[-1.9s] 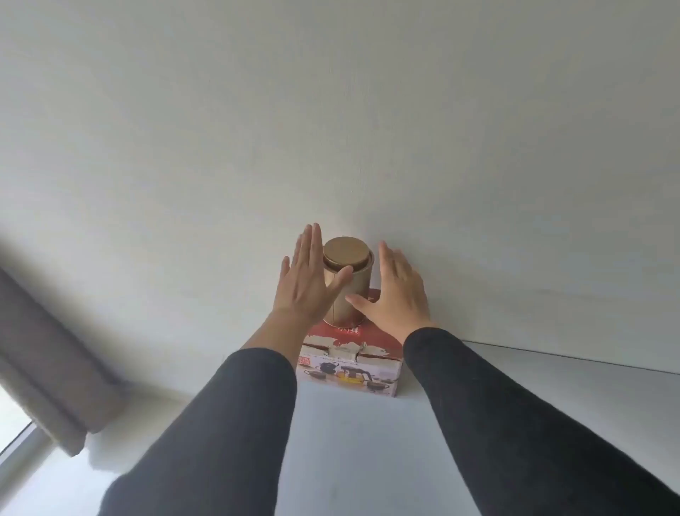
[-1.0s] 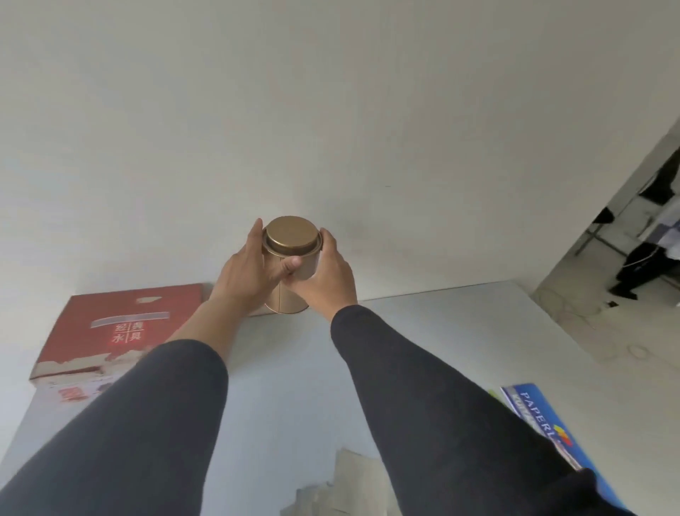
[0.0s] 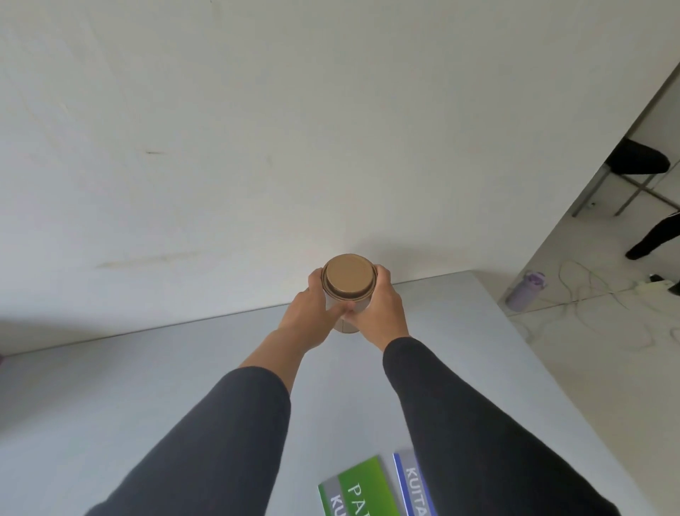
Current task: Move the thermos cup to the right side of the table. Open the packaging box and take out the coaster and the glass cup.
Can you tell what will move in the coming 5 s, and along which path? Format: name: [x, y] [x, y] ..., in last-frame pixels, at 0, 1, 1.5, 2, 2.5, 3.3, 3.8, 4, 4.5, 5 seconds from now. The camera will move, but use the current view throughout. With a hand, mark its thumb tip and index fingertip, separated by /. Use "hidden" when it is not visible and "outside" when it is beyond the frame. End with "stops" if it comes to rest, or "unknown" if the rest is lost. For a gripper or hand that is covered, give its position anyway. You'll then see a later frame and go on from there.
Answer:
left hand: [350, 298]/[325, 269] [332, 268]/[298, 252] [79, 277]/[41, 237] outside outside outside outside outside outside outside
right hand: [338, 307]/[363, 270] [366, 276]/[395, 231] [187, 268]/[240, 191] outside outside outside outside outside outside outside

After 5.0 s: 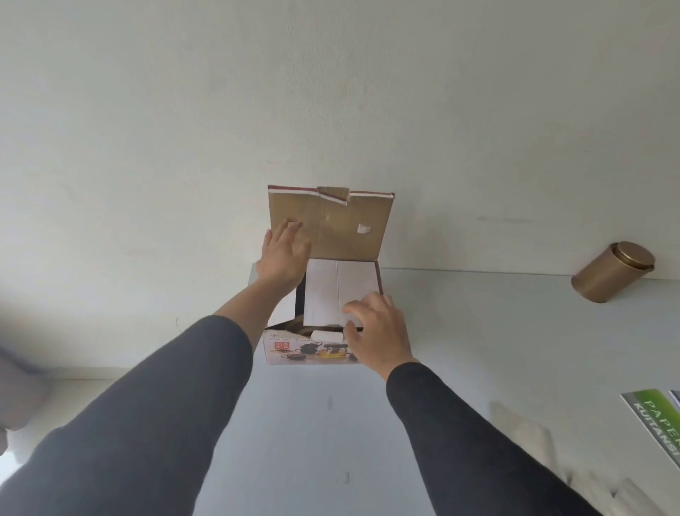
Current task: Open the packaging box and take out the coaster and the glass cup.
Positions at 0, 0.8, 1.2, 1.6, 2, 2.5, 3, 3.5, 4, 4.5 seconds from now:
round wooden coaster: hidden [315, 323] [315, 323] [315, 323] [318, 320] [299, 291] [414, 263] [489, 286] [490, 289] hidden
round striped wooden coaster: hidden [352, 289] [352, 289] [352, 289] [346, 285] [355, 270] [489, 279] [536, 292] [534, 285] [539, 289]
left hand: [305, 235]/[301, 217] [248, 291]/[259, 265] [315, 317]/[314, 296] [305, 319]/[312, 301] [315, 322]/[315, 309] [297, 273]/[291, 276] [386, 232]/[380, 239] [464, 270]/[457, 276] [488, 274]/[459, 271] [497, 297]/[479, 277]
right hand: [351, 318]/[343, 310] [415, 275]/[448, 257] [397, 328]/[401, 304] [343, 317]/[346, 276] [339, 313]/[334, 263] [341, 300]/[347, 242] [467, 307]/[478, 255] [519, 311]/[523, 275] [519, 302]/[516, 270] [522, 299]/[516, 284]

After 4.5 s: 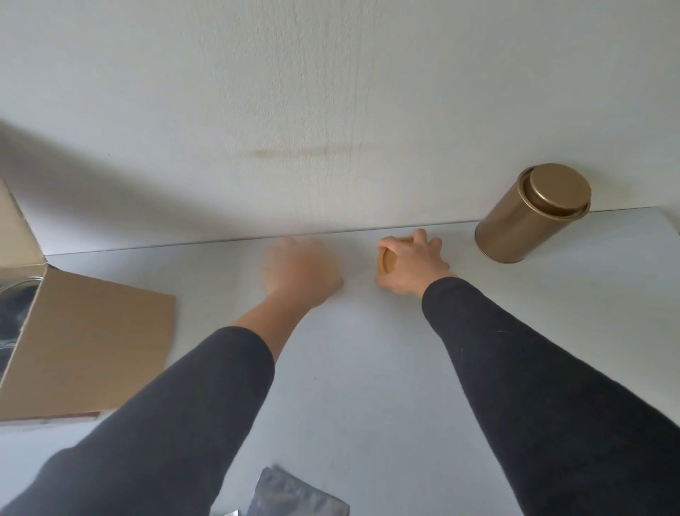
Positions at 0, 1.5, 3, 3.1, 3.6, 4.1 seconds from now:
glass cup with black handle: outside outside outside [60, 382] [405, 348] [419, 315]
left hand: [338, 276]/[320, 242] outside outside outside [282, 380]/[259, 329] [297, 377]/[274, 318]
right hand: [379, 275]/[380, 248] outside outside/[3, 326] outside/[102, 335] [359, 348]/[428, 330] [380, 320]/[436, 302]

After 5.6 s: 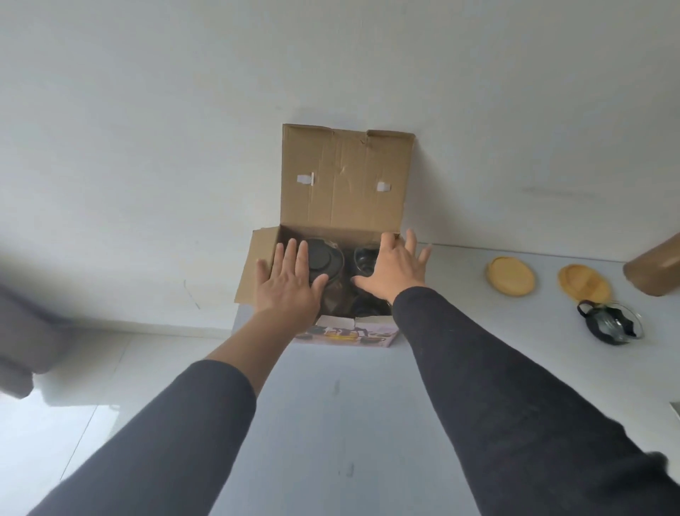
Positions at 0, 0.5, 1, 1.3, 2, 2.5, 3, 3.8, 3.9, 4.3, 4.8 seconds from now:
glass cup with black handle: [370, 262] [391, 235] [540, 301] [548, 311] [535, 314] stops
glass cup with black handle: [370, 307] [370, 307] [370, 307] [370, 307] [370, 307] [370, 307] [370, 307] [382, 277] [410, 271] [569, 335] [643, 380]
left hand: [320, 270]/[300, 238] [323, 263]/[292, 236] [488, 315]/[474, 274] [485, 364]/[459, 309] [485, 317]/[470, 287] [343, 274]/[329, 235] [333, 283]/[318, 234] [332, 282]/[319, 238] [330, 280]/[317, 239] [441, 266]/[444, 248] [505, 366]/[479, 333]
right hand: [353, 273]/[386, 237] [363, 247]/[404, 214] [510, 301]/[558, 281] [522, 313]/[559, 293] [550, 281]/[564, 260] [377, 286]/[370, 258] [377, 294]/[350, 270] [398, 306]/[378, 257] [415, 304]/[409, 246] [560, 360]/[578, 323] [638, 398]/[653, 364]

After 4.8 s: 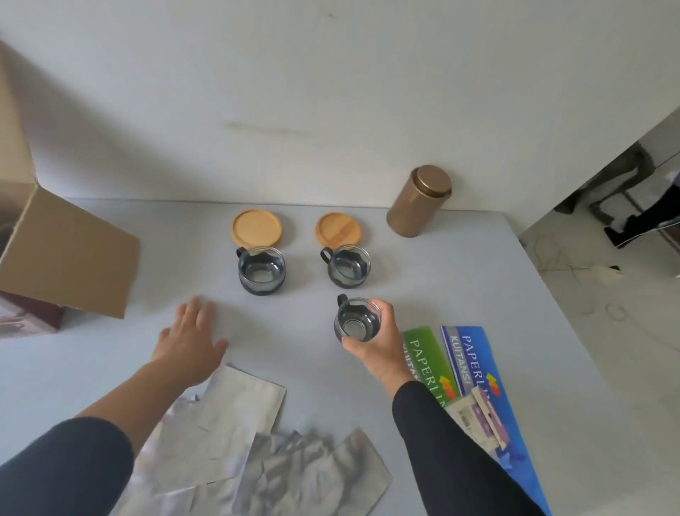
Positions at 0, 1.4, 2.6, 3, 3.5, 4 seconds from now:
glass cup with black handle: [358, 321] [362, 307] stops
glass cup with black handle: [16, 246] [16, 246] outside [175, 275] [269, 324] [272, 324]
left hand: [227, 332]/[208, 298] outside outside [40, 270]/[74, 227] [181, 349]/[181, 306] [147, 316]/[168, 288]
right hand: [341, 341]/[362, 305] outside outside [127, 285]/[182, 246] [241, 338]/[279, 296] [224, 297]/[251, 258]

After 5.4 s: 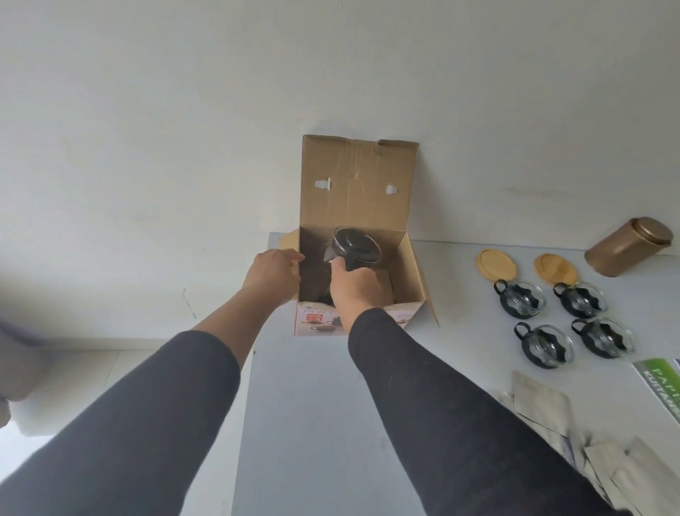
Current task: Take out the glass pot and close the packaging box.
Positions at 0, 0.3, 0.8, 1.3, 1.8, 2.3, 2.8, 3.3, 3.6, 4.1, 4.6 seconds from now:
red cardboard packaging box: [354, 269] [354, 269] [354, 269] [354, 269] [354, 269] [354, 269] [337, 271] [336, 274] [336, 275] [338, 276] [341, 287]
glass pot with black lid: [354, 259] [372, 242] [492, 232] [503, 284] [491, 283] stops
left hand: [290, 268]/[301, 254] [286, 269]/[300, 255] [421, 282]/[399, 275] [422, 296]/[406, 302] [423, 294]/[407, 293] [322, 286]/[277, 264] [272, 302]/[246, 283] [291, 247]/[291, 267] [282, 186]/[267, 208] [260, 174]/[290, 199] [305, 291]/[294, 267]
right hand: [342, 256]/[341, 277] [385, 226]/[380, 243] [509, 250]/[505, 265] [522, 301]/[521, 312] [512, 296]/[508, 310] [461, 294]/[456, 322] [403, 298]/[405, 297] [401, 270]/[390, 276] [385, 215]/[387, 223] [415, 180]/[402, 189] [421, 263]/[407, 275]

